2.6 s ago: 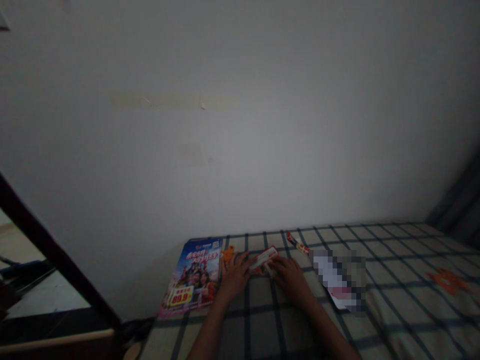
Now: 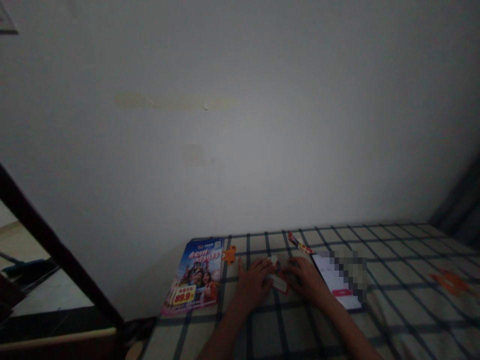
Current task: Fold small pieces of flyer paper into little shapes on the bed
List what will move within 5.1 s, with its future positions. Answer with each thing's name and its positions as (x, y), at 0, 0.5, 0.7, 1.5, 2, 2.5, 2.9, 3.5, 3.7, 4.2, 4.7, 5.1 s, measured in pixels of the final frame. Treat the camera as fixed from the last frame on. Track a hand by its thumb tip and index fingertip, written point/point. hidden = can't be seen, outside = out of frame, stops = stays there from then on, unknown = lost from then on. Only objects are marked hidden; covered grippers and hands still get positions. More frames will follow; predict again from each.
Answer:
right hand: (289, 281)/(282, 273) (286, 274)/(284, 274) (284, 271)/(282, 270) (278, 253)/(276, 253) (278, 252)/(275, 252) (280, 260)/(277, 261) (284, 266)/(280, 267) (290, 281)/(288, 283) (289, 280)/(287, 280) (286, 270)/(283, 270) (278, 255)/(277, 255) (277, 252)/(276, 253)

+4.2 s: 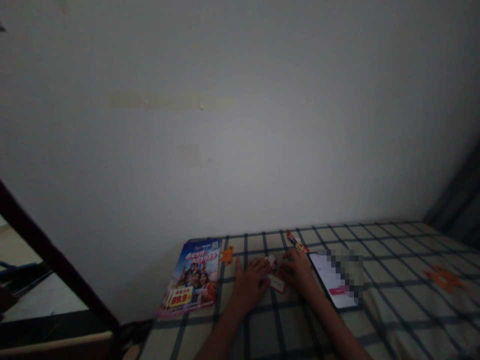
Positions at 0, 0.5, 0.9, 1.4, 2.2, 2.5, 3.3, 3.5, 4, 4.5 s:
right hand: (283, 270)/(281, 270) (276, 255)/(274, 256) (275, 252)/(274, 253) (277, 254)/(274, 255) (281, 273)/(282, 274) (286, 280)/(285, 282) (279, 281)/(270, 271) (278, 282)/(271, 271) (275, 280)/(272, 273) (280, 273)/(277, 273)

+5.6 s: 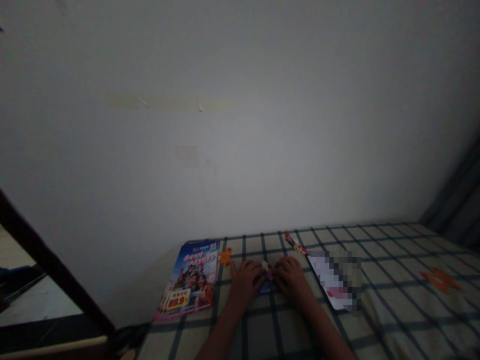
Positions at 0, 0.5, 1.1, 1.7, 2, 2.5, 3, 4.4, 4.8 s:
right hand: (276, 277)/(271, 273) (279, 273)/(272, 267) (279, 273)/(270, 260) (277, 276)/(268, 265) (279, 277)/(270, 264) (277, 274)/(271, 269) (274, 267)/(271, 265) (273, 266)/(271, 264) (274, 273)/(271, 265)

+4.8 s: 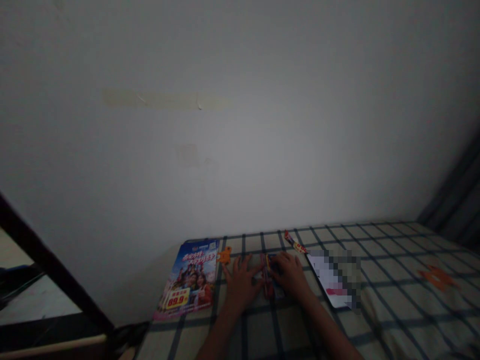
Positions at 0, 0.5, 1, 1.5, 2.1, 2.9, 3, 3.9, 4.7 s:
right hand: (273, 272)/(270, 264) (272, 286)/(271, 267) (272, 297)/(270, 266) (275, 301)/(271, 266) (273, 288)/(270, 267) (269, 293)/(270, 267) (269, 297)/(270, 267) (272, 282)/(270, 267) (267, 297)/(269, 266)

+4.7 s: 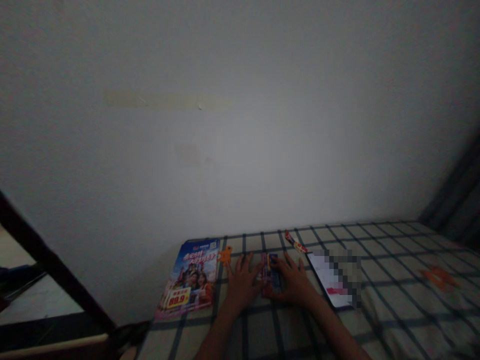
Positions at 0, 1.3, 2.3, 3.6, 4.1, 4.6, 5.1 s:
right hand: (268, 296)/(270, 265) (274, 276)/(272, 274) (275, 258)/(272, 253) (276, 260)/(274, 254) (276, 261)/(272, 255) (276, 261)/(271, 257) (272, 261)/(272, 258)

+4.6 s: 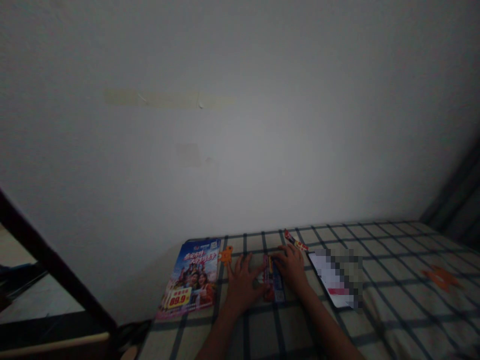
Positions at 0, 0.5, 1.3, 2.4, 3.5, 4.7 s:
small folded piece of flyer paper: (271, 277) (272, 278) (271, 279) (270, 276) (268, 275) (281, 243)
left hand: (269, 287)/(264, 264) (268, 287)/(263, 263) (269, 286)/(264, 263) (268, 284)/(263, 262) (263, 282)/(258, 265) (255, 273)/(253, 252)
right hand: (277, 261)/(272, 257) (273, 261)/(272, 258) (276, 290)/(273, 268) (280, 278)/(274, 271) (278, 263)/(276, 250) (289, 258)/(283, 248)

